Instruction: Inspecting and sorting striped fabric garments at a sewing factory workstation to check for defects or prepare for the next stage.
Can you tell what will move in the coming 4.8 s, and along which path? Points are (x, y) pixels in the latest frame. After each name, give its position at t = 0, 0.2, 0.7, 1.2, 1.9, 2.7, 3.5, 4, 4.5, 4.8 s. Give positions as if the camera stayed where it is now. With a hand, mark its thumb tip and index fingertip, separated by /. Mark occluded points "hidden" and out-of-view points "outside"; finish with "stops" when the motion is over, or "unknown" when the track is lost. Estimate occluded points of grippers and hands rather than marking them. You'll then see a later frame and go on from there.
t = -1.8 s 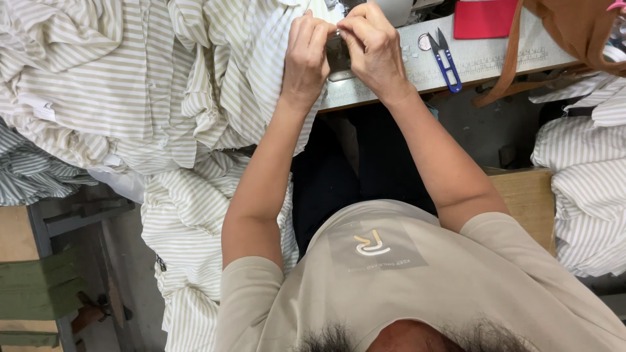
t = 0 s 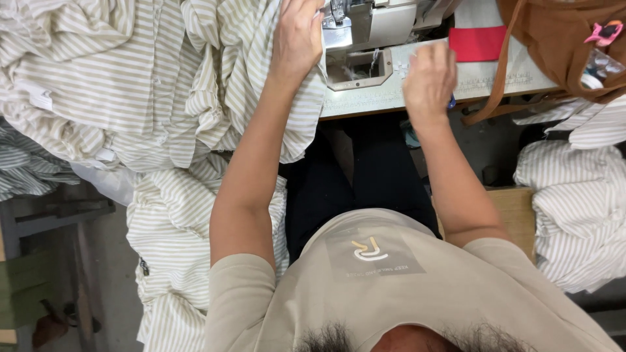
blue thread snips: (451, 100) (433, 73) (388, 90) (315, 36) (408, 68) (435, 64) stops
beige and white striped shirt: (256, 78) (253, 85) hidden hidden (248, 83) (297, 100) (272, 168) (258, 168) (273, 157) (265, 151)
left hand: (318, 13)/(322, 5) outside unknown
right hand: (418, 58)/(419, 52) (442, 78)/(447, 70) (420, 84)/(418, 90) (336, 27)/(347, 33) (405, 66)/(412, 65) (315, 137)/(311, 111) (447, 13)/(468, 19) (303, 113)/(307, 91) (273, 41)/(262, 23) (281, 49)/(276, 51)

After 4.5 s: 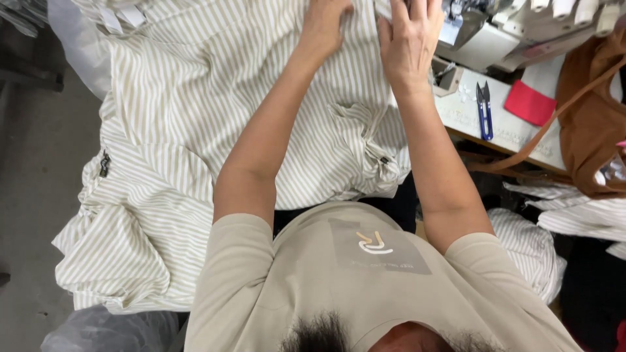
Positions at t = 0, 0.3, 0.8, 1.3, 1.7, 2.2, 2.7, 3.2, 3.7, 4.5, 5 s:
beige and white striped shirt: (308, 122) (309, 113) (312, 128) (310, 148) (320, 150) (314, 146) (327, 145) (326, 150) (339, 153) (350, 126) (264, 106)
left hand: (331, 26)/(348, 15) (332, 19)/(341, 22) (372, 32)/(374, 36) (419, 141)/(445, 141) (407, 132)/(436, 132) (403, 143)/(412, 143) (443, 150)/(451, 159) (447, 140)/(447, 141) (441, 132)/(444, 136) (459, 19)/outside unknown
right hand: (386, 10)/outside (394, 23)/(390, 22) (406, 53)/(401, 58) (453, 123)/(445, 126) (457, 149)/(449, 153) (466, 143)/(463, 146) (459, 124)/(454, 132) (454, 116)/(449, 123) (459, 121)/(447, 119) (405, 146)/(397, 137) (396, 157)/(405, 139)

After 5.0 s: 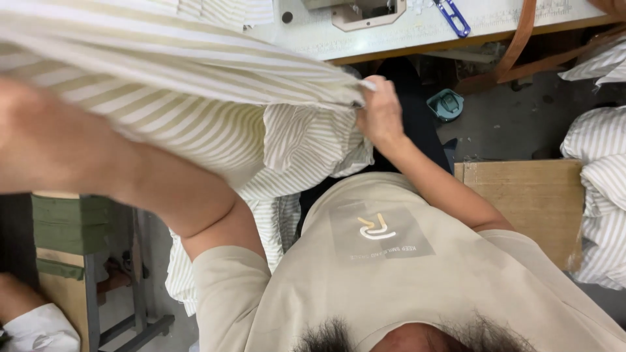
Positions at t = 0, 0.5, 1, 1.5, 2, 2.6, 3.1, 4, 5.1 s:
beige and white striped shirt: (225, 112) (249, 118) (305, 127) (293, 122) (291, 127) (299, 130) (299, 132) (302, 124) (291, 100)
right hand: (366, 105)/(361, 85) (427, 136)/(426, 138) (364, 65)/(365, 59) (317, 22)/(316, 29) (309, 36)/(315, 41) (312, 52)/(320, 54) (315, 47)/(319, 45) (322, 41)/(321, 42) outside

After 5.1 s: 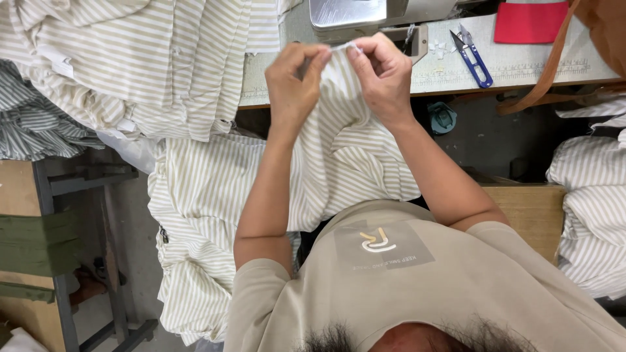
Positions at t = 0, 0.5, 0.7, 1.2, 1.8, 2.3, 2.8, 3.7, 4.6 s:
beige and white striped shirt: (318, 161) (330, 146) (330, 148) (331, 155) (326, 156) (328, 151) (328, 170) (311, 149) (313, 132)
right hand: (352, 48)/(348, 52) outside/(391, 1) outside (375, 38)/(382, 46) (373, 53)/(375, 64) (374, 26)/(374, 39) (367, 126)/(376, 134) (363, 71)/(375, 81) (371, 55)/(382, 76)

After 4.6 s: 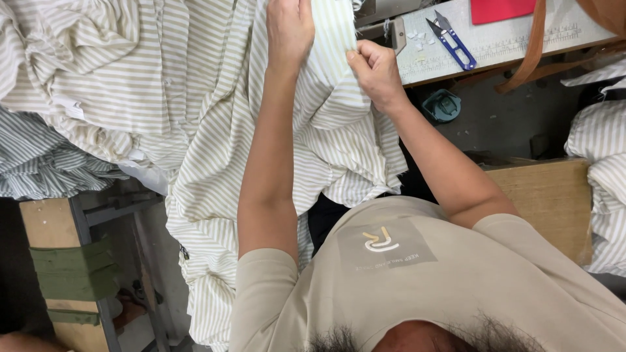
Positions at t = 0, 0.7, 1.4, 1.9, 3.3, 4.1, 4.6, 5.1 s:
beige and white striped shirt: (303, 137) (265, 133) (275, 146) (275, 142) (278, 140) (271, 147) (257, 137) (248, 127)
right hand: (349, 55)/(362, 73) (359, 172)/(355, 170) (357, 197)/(353, 179) (364, 147)/(367, 129) (353, 101)/(377, 115) (351, 86)/(373, 110) (351, 87)/(372, 107) (344, 44)/(365, 63)

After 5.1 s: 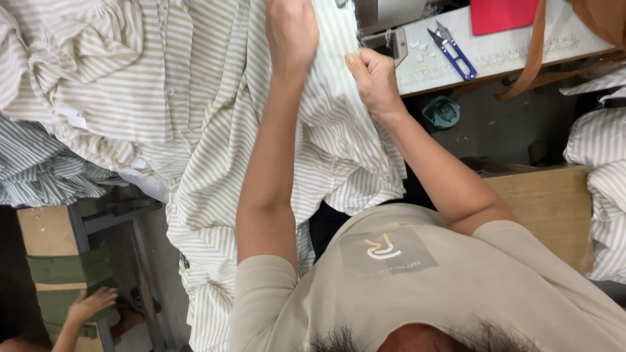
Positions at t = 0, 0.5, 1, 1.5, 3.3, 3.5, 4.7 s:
beige and white striped shirt: (252, 137) (255, 133) (256, 130) (252, 130) (290, 116) (287, 117) (285, 105)
right hand: (349, 54)/(370, 74) (349, 52)/(365, 77) (350, 47)/(367, 70) (346, 33)/(370, 55) (373, 166)/(368, 170) (385, 144)/(381, 143) (373, 89)/(374, 77)

